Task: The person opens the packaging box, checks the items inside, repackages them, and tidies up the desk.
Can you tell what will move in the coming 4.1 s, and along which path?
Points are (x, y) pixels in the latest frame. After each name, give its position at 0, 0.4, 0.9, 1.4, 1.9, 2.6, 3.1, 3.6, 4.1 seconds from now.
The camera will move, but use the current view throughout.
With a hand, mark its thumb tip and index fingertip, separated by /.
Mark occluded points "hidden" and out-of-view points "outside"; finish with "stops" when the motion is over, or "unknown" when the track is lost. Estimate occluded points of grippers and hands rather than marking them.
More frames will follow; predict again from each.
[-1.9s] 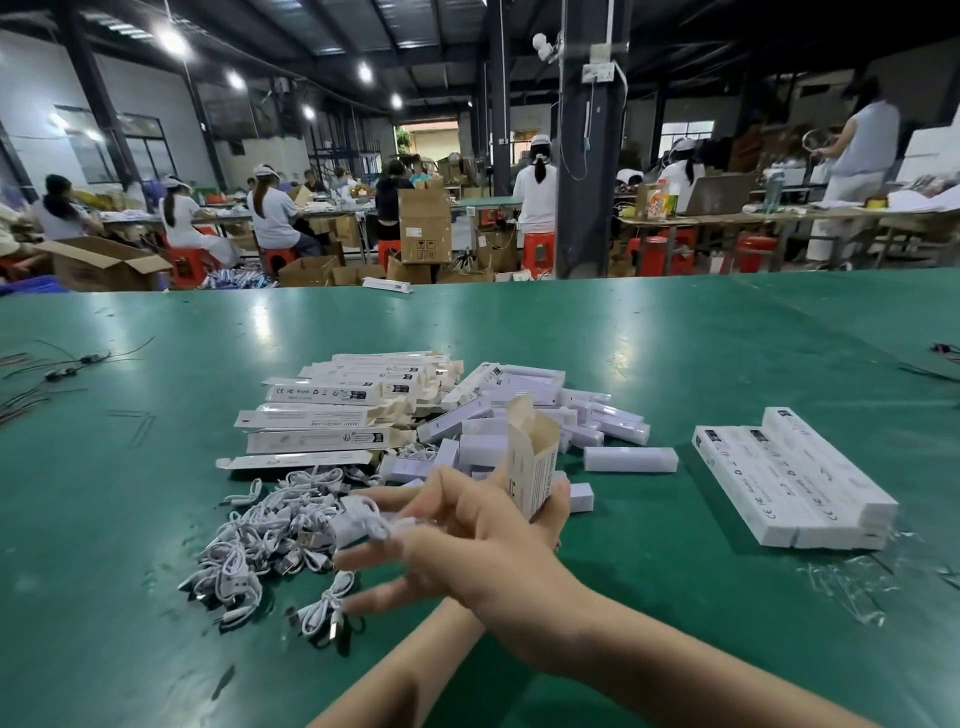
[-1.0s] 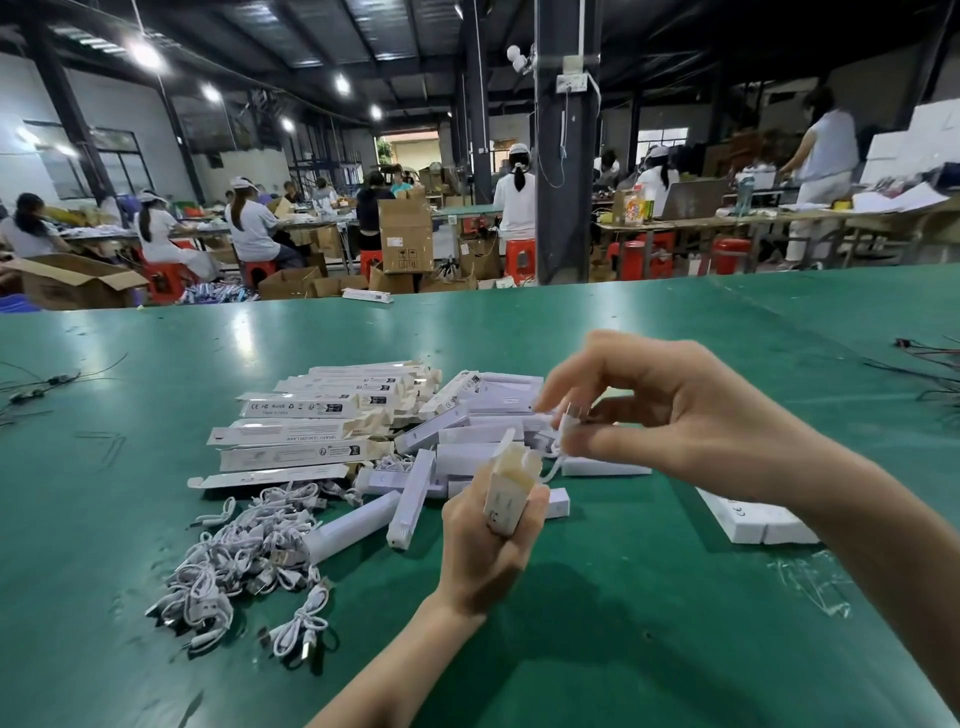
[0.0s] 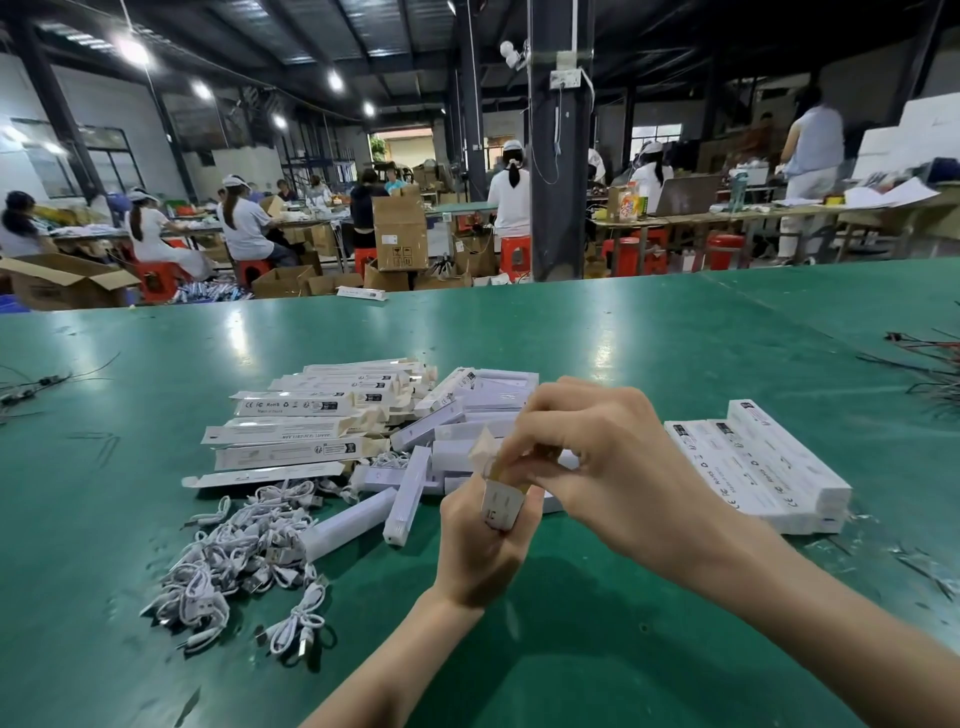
white sensor lamp packaging box: (502, 492) (503, 482) (496, 479) (508, 480) (515, 490) (533, 516) (537, 512) (536, 515) (530, 519)
left hand: (530, 488)/(520, 497) (530, 481)/(526, 493) (525, 475)/(524, 496) (542, 484)/(542, 486) (556, 486)/(533, 446) (510, 407)/(572, 400) (507, 415)/(569, 412) (527, 421)/(571, 415) (523, 433)/(574, 422)
right hand: (513, 473)/(505, 473) (548, 470)/(495, 444) (546, 471)/(493, 446) (502, 504)/(510, 498) (520, 420)/(510, 416) (518, 425)/(472, 413) (535, 441)/(487, 410) (524, 434)/(482, 407) (519, 426)/(482, 404)

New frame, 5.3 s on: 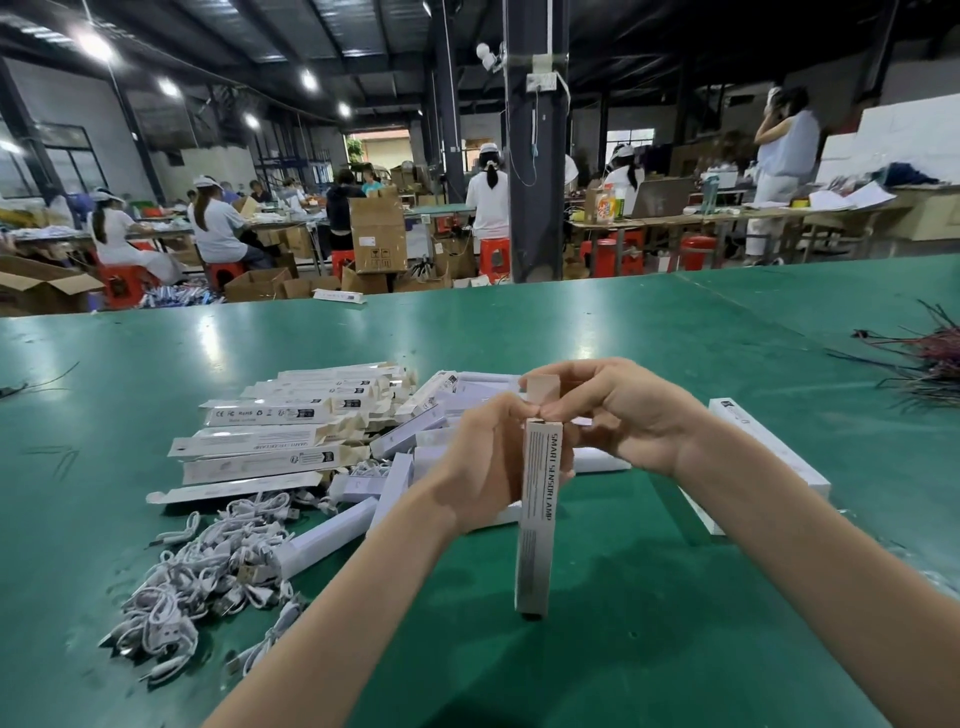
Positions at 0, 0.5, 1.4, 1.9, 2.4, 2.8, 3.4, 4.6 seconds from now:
white sensor lamp packaging box: (537, 510) (540, 497) (534, 498) (533, 498) (534, 502) (548, 487) (717, 441) (742, 451)
left hand: (545, 413)/(574, 427) (531, 422)/(546, 399) (552, 463)/(555, 448) (551, 463)/(555, 452) (547, 463)/(547, 463) (564, 484)/(565, 479) (562, 519)/(573, 508) (557, 520)/(573, 518)
right hand: (546, 426)/(522, 392) (536, 420)/(522, 401) (534, 425)/(528, 420) (534, 434)/(527, 427) (532, 435)/(528, 437) (524, 448)/(537, 397) (716, 435)/(723, 423) (719, 452)/(755, 421)

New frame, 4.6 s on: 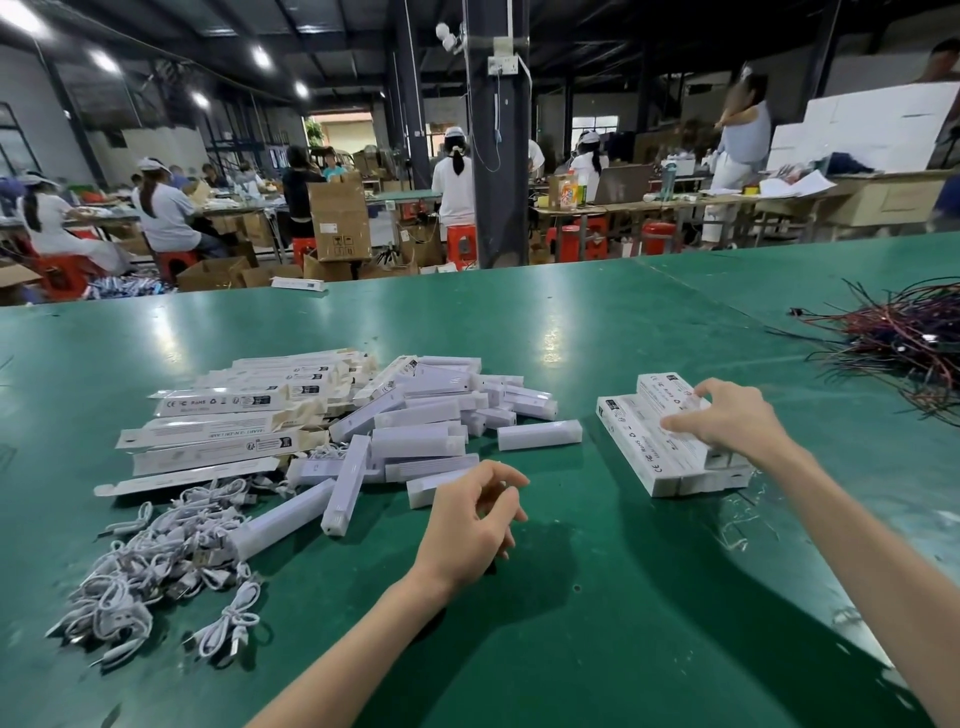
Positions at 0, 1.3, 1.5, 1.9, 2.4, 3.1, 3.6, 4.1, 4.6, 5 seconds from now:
white sensor lamp packaging box: (218, 450) (218, 450) (216, 440) (220, 432) (258, 360) (534, 548) (483, 467) (475, 458) (557, 531) (573, 549)
left hand: (508, 490)/(523, 488) (236, 426)/(246, 388) (241, 434)/(246, 419) (254, 445)/(262, 418) (322, 368)/(341, 340) (569, 539)/(542, 486) (511, 475)/(493, 448) (481, 445)/(411, 415) (473, 455)/(468, 445) (473, 471)/(465, 460)
right hand: (661, 422)/(695, 393) (509, 502)/(492, 483) (508, 504)/(492, 486) (508, 502)/(492, 486) (517, 505)/(497, 480) (486, 503)/(462, 481) (534, 497)/(479, 461) (492, 502)/(482, 430) (502, 510)/(481, 421) (510, 522)/(483, 447)

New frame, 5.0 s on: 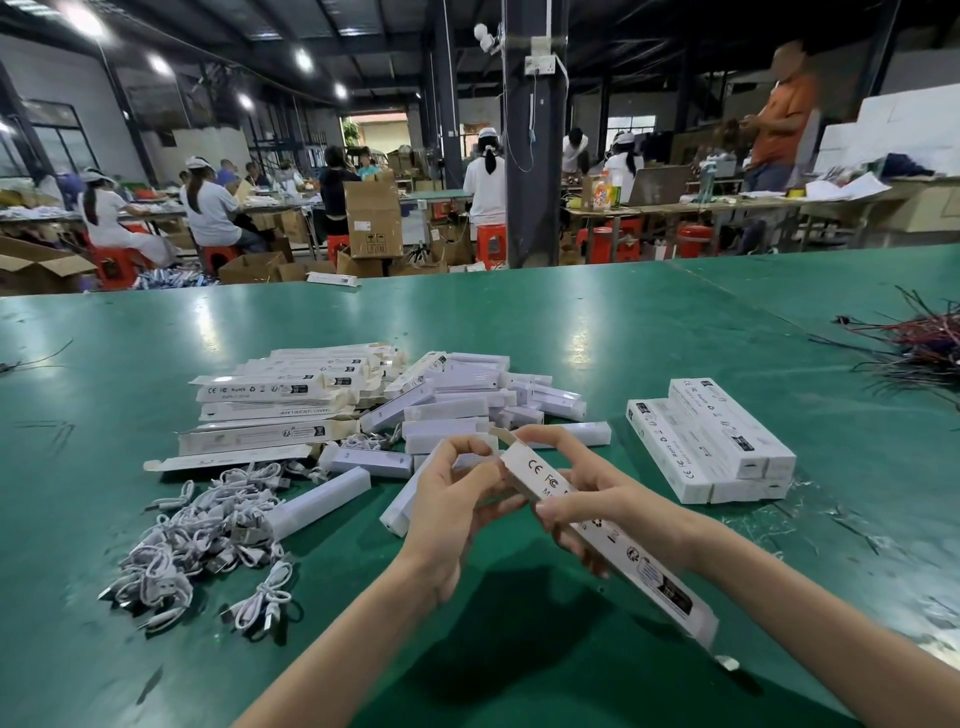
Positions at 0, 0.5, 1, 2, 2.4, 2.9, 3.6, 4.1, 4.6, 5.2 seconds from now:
white sensor lamp packaging box: (607, 540) (617, 535) (639, 559) (629, 561) (633, 559) (639, 566) (613, 584) (440, 460) (447, 450) (464, 447)
white bar-shaped lamp: (482, 475) (482, 475) (482, 475) (482, 475) (482, 475) (482, 475) (482, 475) (482, 475) (504, 486) (564, 411)
left hand: (502, 465)/(494, 454) (509, 456)/(518, 457) (519, 469)/(523, 469) (520, 482)/(514, 485) (520, 488)/(520, 481) (527, 481)/(528, 481) (559, 555)/(599, 494) (437, 457)/(430, 442) (432, 473)/(425, 453) (433, 488)/(434, 461)
right hand: (538, 516)/(513, 441) (542, 462)/(513, 437) (544, 473)/(525, 463) (533, 484)/(517, 451) (535, 487)/(513, 460) (534, 486)/(513, 458) (543, 469)/(511, 458) (560, 490)/(548, 451) (544, 469)/(532, 460) (610, 410)/(592, 393)

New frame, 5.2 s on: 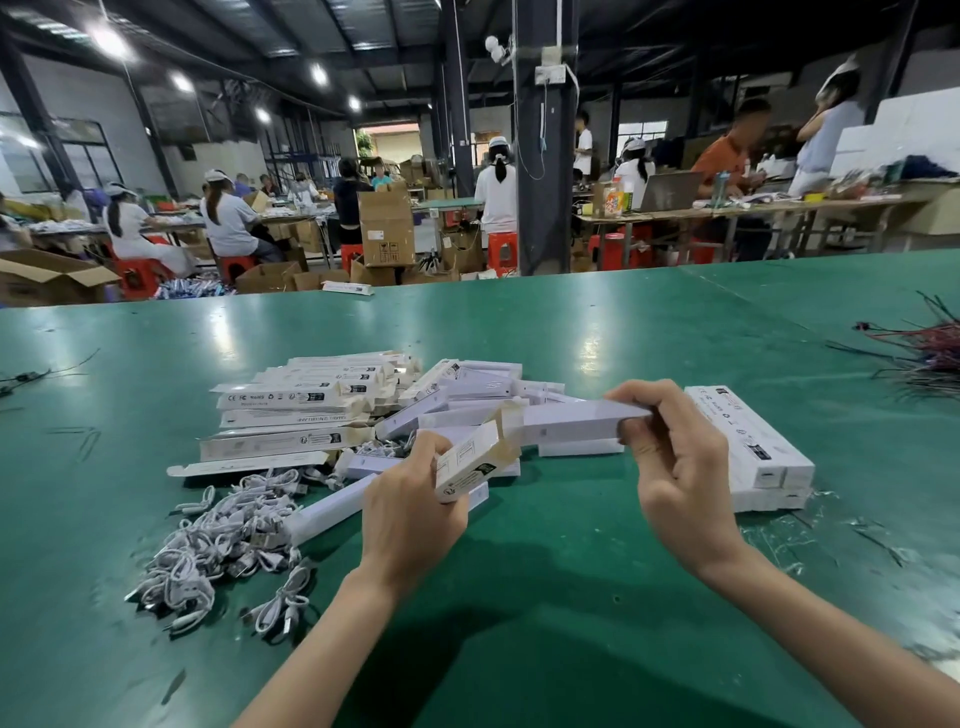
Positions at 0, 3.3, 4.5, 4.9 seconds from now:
white sensor lamp packaging box: (477, 455) (426, 466) (444, 464) (455, 468)
coiled white USB cable: hidden (440, 489) (506, 450) (481, 444)
right hand: (623, 419)/(605, 402) (447, 534)/(375, 438) (498, 469)/(504, 434) (503, 467)/(490, 444)

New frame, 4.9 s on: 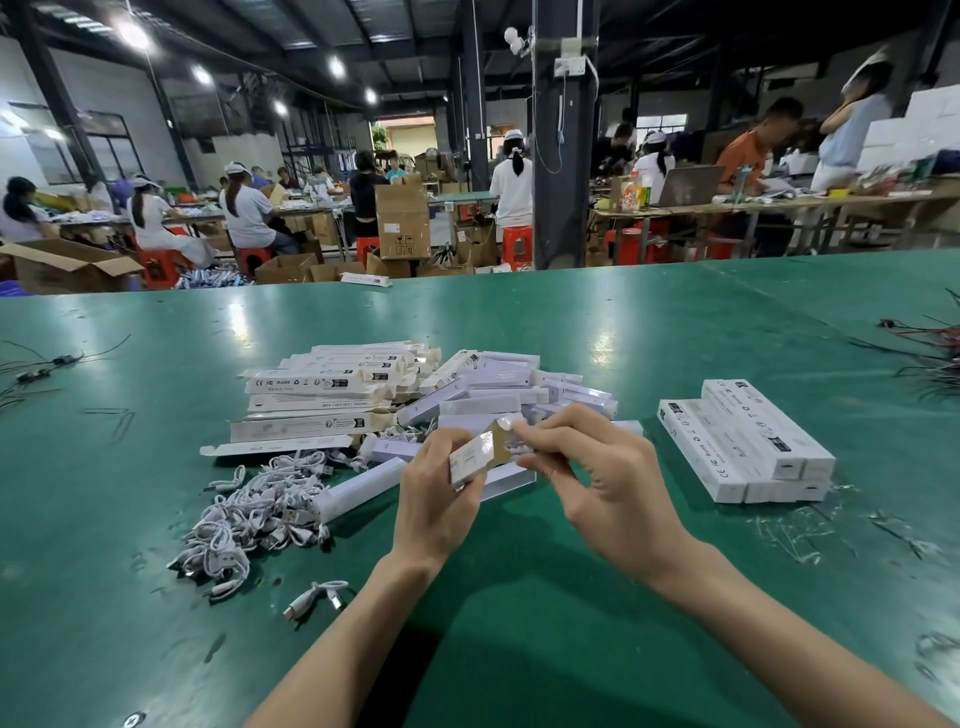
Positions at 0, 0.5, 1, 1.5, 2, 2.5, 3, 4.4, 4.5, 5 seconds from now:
white sensor lamp packaging box: (477, 453) (487, 457) (495, 448) (495, 455) (497, 458) (504, 469) (508, 472) (502, 461) stops
left hand: (472, 467)/(472, 448) (474, 475)/(477, 449) (474, 474)/(479, 446) (480, 479)/(484, 454) (481, 471)/(490, 457) (494, 478)/(503, 461) (498, 476)/(503, 460) (493, 476)/(506, 449) (493, 476)/(507, 451) (500, 469)/(503, 451)
right hand: (528, 450)/(516, 427) (533, 447)/(521, 436) (548, 448)/(529, 444) (532, 449)/(529, 444) (512, 476)/(496, 470) (520, 464)/(529, 398) (523, 474)/(514, 454) (524, 460)/(543, 455) (522, 459)/(531, 445) (518, 458)/(535, 441)

